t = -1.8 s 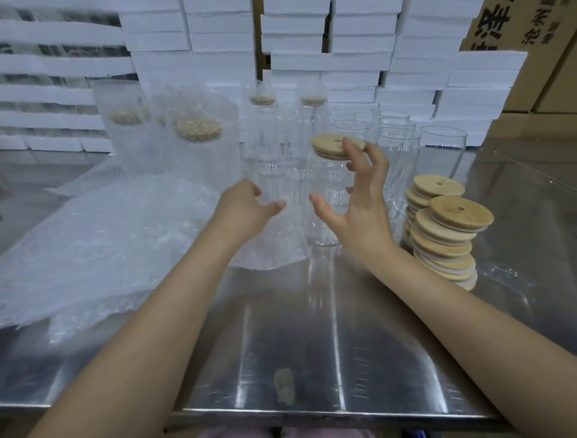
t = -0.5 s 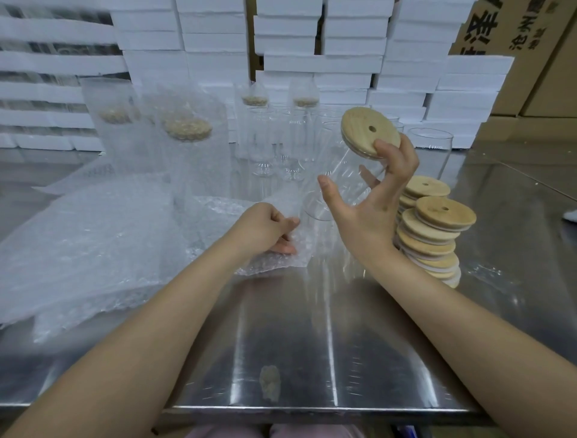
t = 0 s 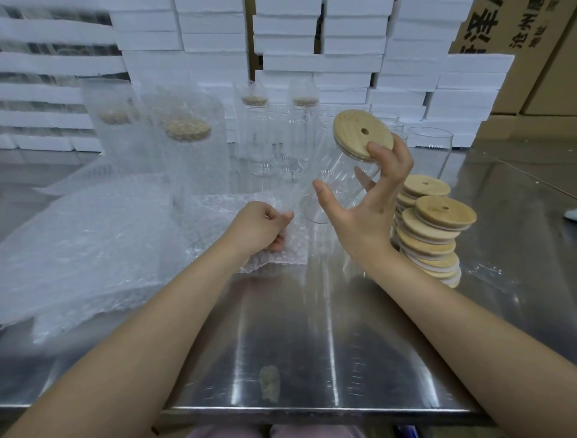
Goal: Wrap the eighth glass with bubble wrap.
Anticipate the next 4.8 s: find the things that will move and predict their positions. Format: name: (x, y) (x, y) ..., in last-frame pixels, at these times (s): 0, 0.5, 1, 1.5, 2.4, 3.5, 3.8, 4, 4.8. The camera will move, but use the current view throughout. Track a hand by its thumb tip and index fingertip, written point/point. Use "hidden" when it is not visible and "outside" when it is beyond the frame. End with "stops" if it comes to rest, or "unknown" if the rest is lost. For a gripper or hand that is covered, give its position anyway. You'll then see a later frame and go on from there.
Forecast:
glass with wooden lid: (343, 169) (323, 182) (338, 174) (327, 173) (325, 178) (293, 182) (305, 199) (317, 193) (302, 198)
bubble wrap bag: (248, 230) (245, 232) (246, 204) (300, 184) (311, 179) (293, 173) (305, 184) (318, 175) (304, 183)
left hand: (291, 213)/(283, 227) (270, 222)/(283, 226) (310, 230)/(291, 170) (339, 213)/(289, 125) (314, 230)/(292, 136) (296, 173)/(322, 177) (274, 153)/(306, 176) (290, 218)/(297, 238) (273, 155)/(304, 154)
right hand: (316, 182)/(363, 150) (325, 174)/(376, 162) (341, 167)/(400, 160) (307, 188)/(367, 173) (346, 165)/(375, 189) (319, 169)/(304, 163) (299, 199)/(313, 171) (315, 188)/(330, 159) (317, 169)/(317, 162)

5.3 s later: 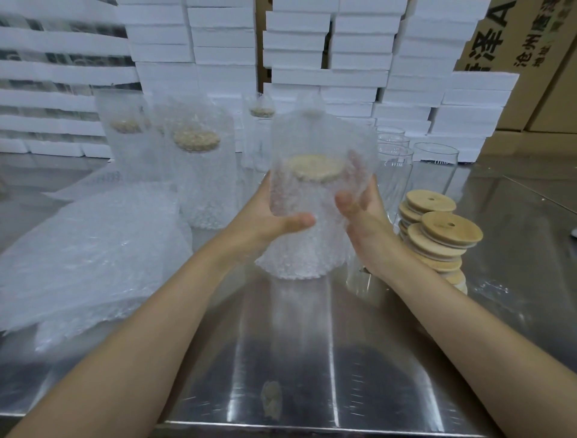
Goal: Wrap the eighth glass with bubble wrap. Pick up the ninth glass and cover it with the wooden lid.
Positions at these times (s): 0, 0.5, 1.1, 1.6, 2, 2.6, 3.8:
glass with wooden lid: (308, 212) (311, 213) (317, 211) (290, 189) (278, 189) (278, 188) (263, 181)
bubble wrap bag: (311, 197) (311, 195) (314, 205) (292, 176) (276, 179) (274, 179) (261, 171)
left hand: (324, 211)/(304, 171) (301, 196)/(305, 186) (303, 183)/(312, 186) (309, 209)/(281, 185) (297, 197)/(274, 184) (295, 196)/(279, 187) (286, 194)/(250, 183)
right hand: (333, 191)/(336, 157) (302, 208)/(320, 169) (326, 178)/(340, 155) (335, 123)/(313, 120) (250, 104)/(244, 89) (243, 108)/(238, 109) (324, 168)/(318, 135)

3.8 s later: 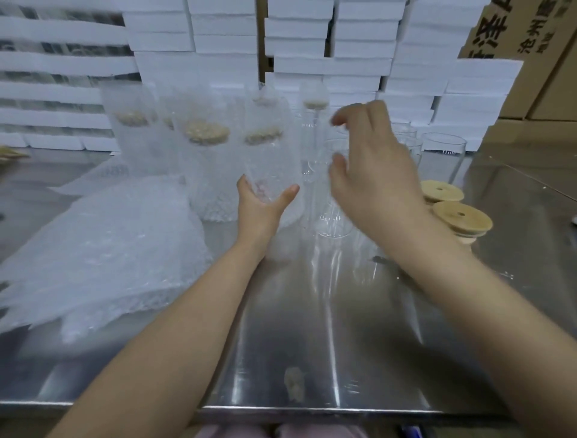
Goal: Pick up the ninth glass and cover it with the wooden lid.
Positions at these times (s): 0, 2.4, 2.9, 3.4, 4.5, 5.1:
clear drinking glass: (338, 188) (338, 188) (338, 188) (340, 183) (303, 168) (300, 168)
left hand: (296, 186)/(259, 175) (239, 180)/(182, 168) (244, 198)/(186, 172) (342, 208)/(293, 147) (306, 184)/(291, 156) (313, 186)/(287, 160)
right hand: (339, 160)/(333, 127) (245, 177)/(242, 183) (278, 223)/(263, 211) (356, 184)/(380, 156) (331, 172)/(299, 180) (333, 171)/(318, 168)

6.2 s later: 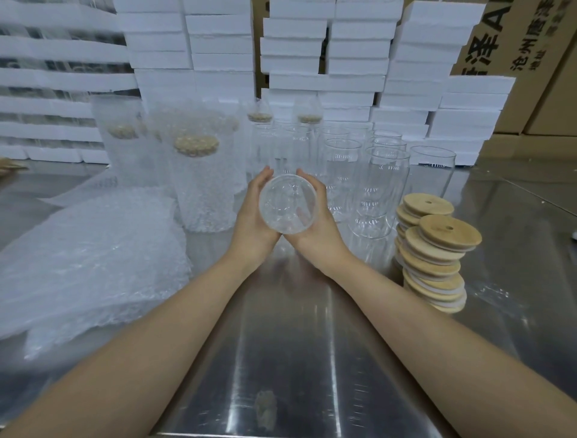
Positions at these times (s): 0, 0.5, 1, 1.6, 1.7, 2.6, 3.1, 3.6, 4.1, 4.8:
clear drinking glass: (288, 202) (313, 158) (296, 188) (293, 166) (270, 177) (275, 194) stops
round wooden lid: (427, 204) (427, 204) (427, 204) (427, 204) (427, 204) (441, 207) (434, 206) (435, 209) (435, 211) (326, 175)
left hand: (295, 210)/(269, 169) (304, 202)/(268, 152) (313, 201)/(282, 138) (306, 210)/(263, 151) (301, 202)/(253, 156) (290, 194)/(266, 177) (295, 198)/(270, 177) (296, 200)/(270, 176) (303, 201)/(271, 177) (297, 201)/(263, 175)
right hand: (271, 224)/(297, 175) (290, 187)/(314, 153) (314, 177)/(258, 195) (284, 175)/(323, 142) (278, 187)/(297, 149) (383, 212)/(385, 197) (389, 213)/(379, 197) (393, 211)/(384, 195) (383, 210)/(375, 193) (330, 166)/(322, 156)

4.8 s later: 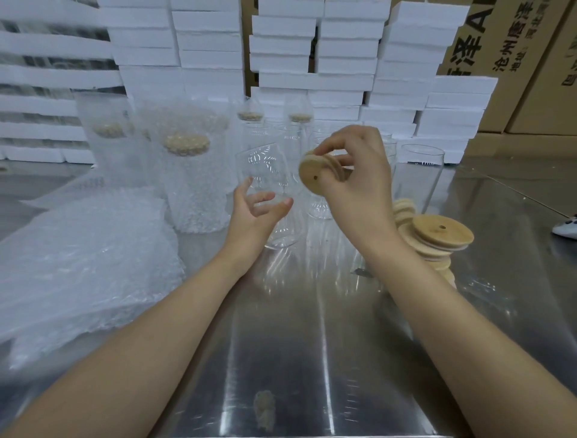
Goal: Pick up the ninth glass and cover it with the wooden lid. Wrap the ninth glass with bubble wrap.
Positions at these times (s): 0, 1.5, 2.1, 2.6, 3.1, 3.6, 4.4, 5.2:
clear drinking glass: (271, 195) (302, 211) (297, 212) (295, 202) (287, 201) (290, 201) (313, 201) (319, 198)
round wooden lid: (320, 174) (315, 148) (297, 164) (295, 156) (285, 155) (289, 155) (317, 156) (324, 155)
bubble wrap bag: hidden hidden (90, 250) (90, 250) (76, 255) (220, 246) (251, 245) (291, 281)
left hand: (291, 200)/(255, 174) (325, 230)/(294, 176) (312, 234)/(285, 181) (225, 193)/(234, 188) (139, 218)/(140, 220) (257, 203)/(254, 198) (266, 233)/(267, 244) (311, 220)/(279, 232)
right hand: (323, 164)/(316, 155) (333, 160)/(324, 141) (287, 185)/(283, 160) (281, 215)/(322, 161) (274, 215)/(315, 165) (274, 214)/(317, 163) (288, 208)/(344, 150) (296, 208)/(359, 149)

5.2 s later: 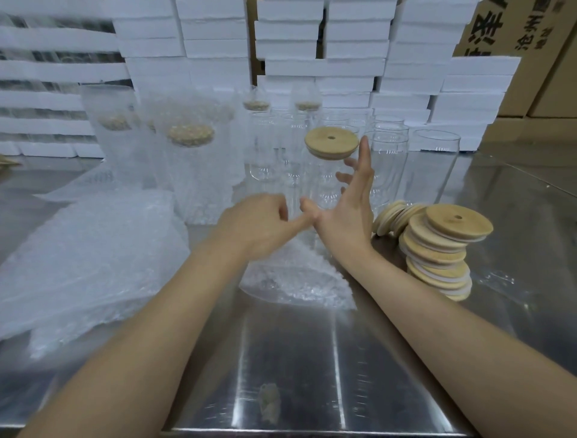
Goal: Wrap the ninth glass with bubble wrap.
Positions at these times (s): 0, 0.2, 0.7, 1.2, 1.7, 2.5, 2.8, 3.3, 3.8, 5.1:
clear drinking glass: (326, 188) (331, 184) (343, 171) (336, 176) (336, 174) (309, 177) (318, 178) (325, 171) (328, 171) (306, 180)
round wooden lid: (331, 142) (339, 139) (367, 128) (356, 133) (368, 135) (367, 147) (367, 150) (378, 146) (383, 146) (335, 158)
bubble wrap bag: (296, 274) (281, 266) (264, 212) (259, 207) (268, 204) (273, 236) (268, 227) (269, 210) (259, 197) (255, 192)
left hand: (318, 211)/(285, 223) (287, 250)/(275, 237) (234, 198)/(258, 168) (237, 202)/(249, 184) (266, 228)/(266, 220) (275, 216)/(284, 219) (269, 191)/(270, 194) (287, 211)/(268, 145) (294, 229)/(276, 155) (325, 198)/(274, 136)
right hand: (303, 198)/(368, 135) (305, 194)/(372, 137) (313, 180)/(398, 134) (307, 187)/(387, 137) (305, 185)/(391, 137) (308, 174)/(372, 157) (304, 179)/(372, 158) (309, 173)/(379, 157) (314, 172)/(382, 155) (293, 187)/(348, 166)

